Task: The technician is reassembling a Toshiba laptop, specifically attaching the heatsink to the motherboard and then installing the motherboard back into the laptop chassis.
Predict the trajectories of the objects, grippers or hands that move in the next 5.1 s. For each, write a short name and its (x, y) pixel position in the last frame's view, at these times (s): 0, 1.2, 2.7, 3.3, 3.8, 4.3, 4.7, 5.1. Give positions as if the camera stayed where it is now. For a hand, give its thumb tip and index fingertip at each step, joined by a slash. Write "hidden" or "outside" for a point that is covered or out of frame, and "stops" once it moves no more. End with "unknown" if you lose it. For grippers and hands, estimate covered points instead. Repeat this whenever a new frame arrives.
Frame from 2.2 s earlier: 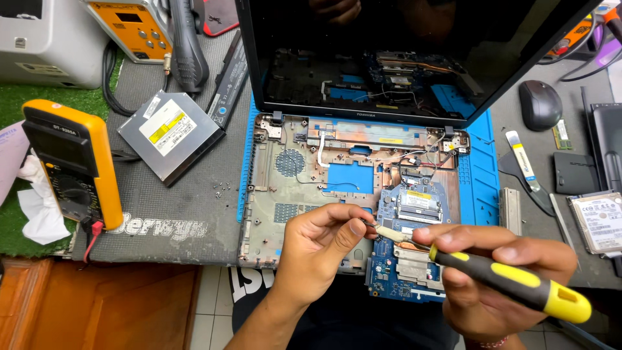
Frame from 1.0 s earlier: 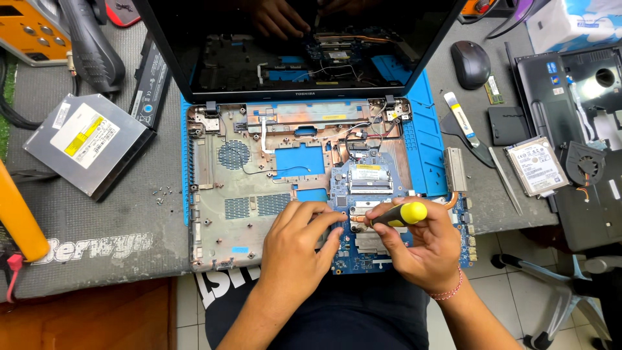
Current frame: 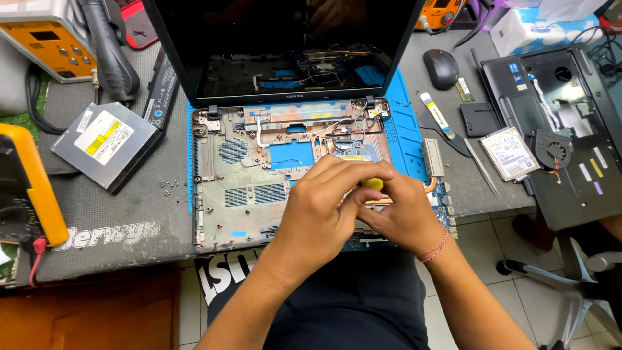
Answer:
yellow and black screwdriver: (370, 185) (365, 199) (361, 193) (367, 186) (374, 209) (371, 201) (426, 201) (467, 229)
left hand: (373, 186)/(388, 175) (372, 202)/(395, 166) (354, 189)/(384, 155) (377, 152)/(394, 154) (391, 231)/(391, 187) (362, 212)/(371, 175) (344, 218)/(350, 204) (397, 224)/(395, 216)
right hand: (361, 203)/(370, 194) (357, 205)/(366, 197) (353, 206)/(368, 201) (353, 195)/(356, 197) (364, 212)/(373, 200) (370, 196)/(378, 201) (414, 205)/(420, 189) (454, 229)/(459, 222)

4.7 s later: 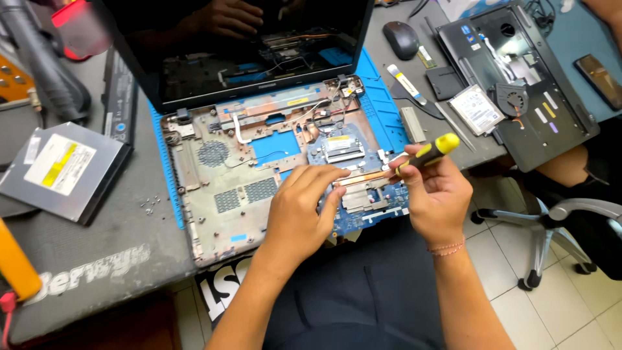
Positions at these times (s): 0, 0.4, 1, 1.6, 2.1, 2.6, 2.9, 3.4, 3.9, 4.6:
yellow and black screwdriver: (420, 158) (464, 177) (481, 162) (472, 152) (421, 155) (404, 166) (408, 173) (426, 169) (415, 170) (413, 162)
left hand: (346, 191)/(349, 176) (403, 182)/(399, 175) (389, 155)/(386, 152) (389, 157)/(387, 153) (361, 176)/(364, 163) (369, 162)/(373, 150) (447, 166)/(436, 134) (402, 157)/(452, 130) (432, 172)/(444, 122) (413, 161)/(438, 111)
right hand: (409, 165)/(411, 149) (453, 178)/(453, 172) (474, 163)/(479, 157) (461, 154)/(470, 148) (407, 167)/(414, 151) (385, 179)/(396, 160) (384, 188)/(395, 170) (395, 184)/(401, 169) (401, 179)/(419, 186) (402, 176)/(415, 176)

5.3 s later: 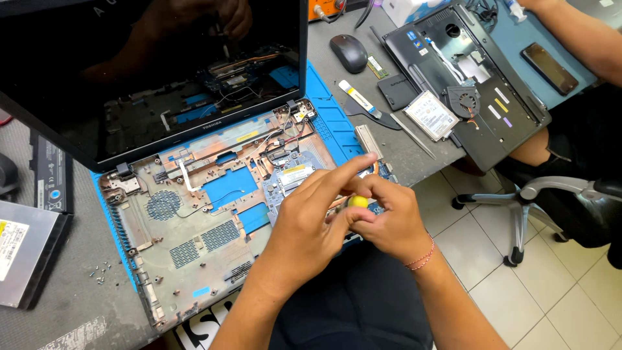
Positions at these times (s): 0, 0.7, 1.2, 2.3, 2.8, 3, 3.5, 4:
yellow and black screwdriver: (357, 202) (357, 204) (455, 152) (413, 147) (407, 155) (403, 152) (408, 157) (408, 157)
blue motherboard with copper heatsink: (326, 202) (326, 202) (326, 202) (326, 202) (326, 202) (326, 202) (336, 207) (350, 201)
left hand: (366, 211)/(372, 159) (382, 226)/(378, 163) (402, 325)/(403, 314) (341, 293)/(347, 290) unknown
right hand: (344, 212)/(359, 206) (347, 215)/(359, 206) (447, 156)/(450, 147) (417, 152)/(409, 146) (402, 146)/(395, 135) (393, 141)/(390, 133) (399, 201)/(395, 197) (420, 191)/(404, 180)

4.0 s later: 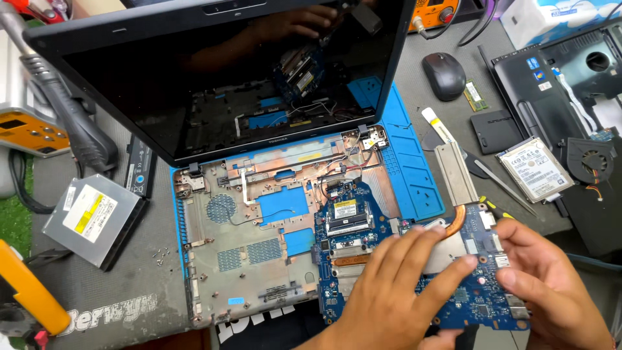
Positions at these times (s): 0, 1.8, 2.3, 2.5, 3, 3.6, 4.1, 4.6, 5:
blue motherboard with copper heatsink: (408, 267) (253, 270) (263, 270) (263, 265) (266, 262) (268, 256) (269, 256) (276, 253) (270, 249)
right hand: (503, 273)/(483, 248) (318, 252)/(327, 226) (323, 243)/(329, 227) (323, 236)/(328, 219) (327, 226)/(330, 218) (331, 217)/(327, 203) (334, 218)/(327, 207) (338, 223)/(338, 200) (335, 221)/(339, 192)

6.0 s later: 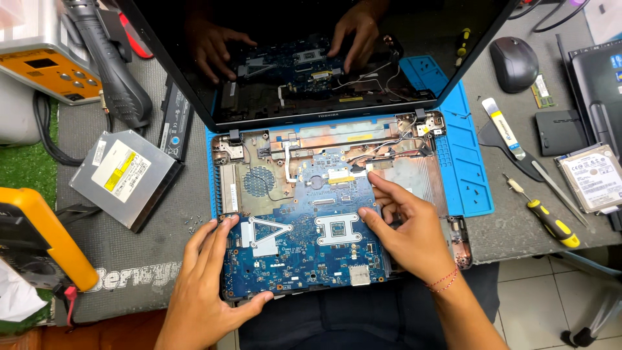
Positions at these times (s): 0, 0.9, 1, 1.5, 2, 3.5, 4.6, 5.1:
left hand: (269, 294)/(233, 220) (322, 291)/(291, 210) (322, 291)/(291, 211) (282, 230)/(281, 205) (281, 179)/(286, 171) (378, 287)/(386, 240) (274, 296)/(226, 250) (387, 290)/(395, 261)
right hand: (363, 213)/(371, 176) (369, 199)/(366, 175) (371, 197)/(367, 177) (366, 192)/(364, 173) (368, 189)/(366, 174) (373, 206)/(369, 180) (372, 204)/(374, 179) (370, 202)/(376, 171)

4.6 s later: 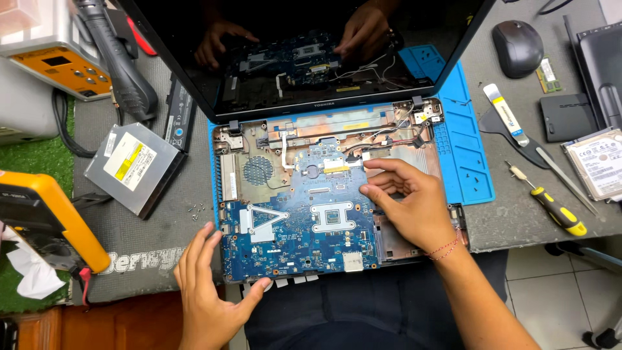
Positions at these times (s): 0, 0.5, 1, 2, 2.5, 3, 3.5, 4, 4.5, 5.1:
blue motherboard with copper heatsink: (299, 224) (299, 219) (300, 217) (304, 213) (303, 215) (301, 218) (300, 220) (295, 217) (290, 216) (285, 217)
left hand: (267, 279)/(220, 234) (377, 275)/(384, 246) (381, 264)/(381, 240) (372, 257)/(371, 216) (376, 251)/(382, 224) unknown
right hand: (363, 191)/(365, 166) (361, 189)/(366, 158) (361, 187)/(367, 159) (381, 191)/(386, 169) (401, 199)/(402, 180) (414, 203)/(416, 188) (405, 204)/(406, 190) (392, 205)/(392, 195) (418, 234)/(396, 234) (421, 229)/(401, 234)

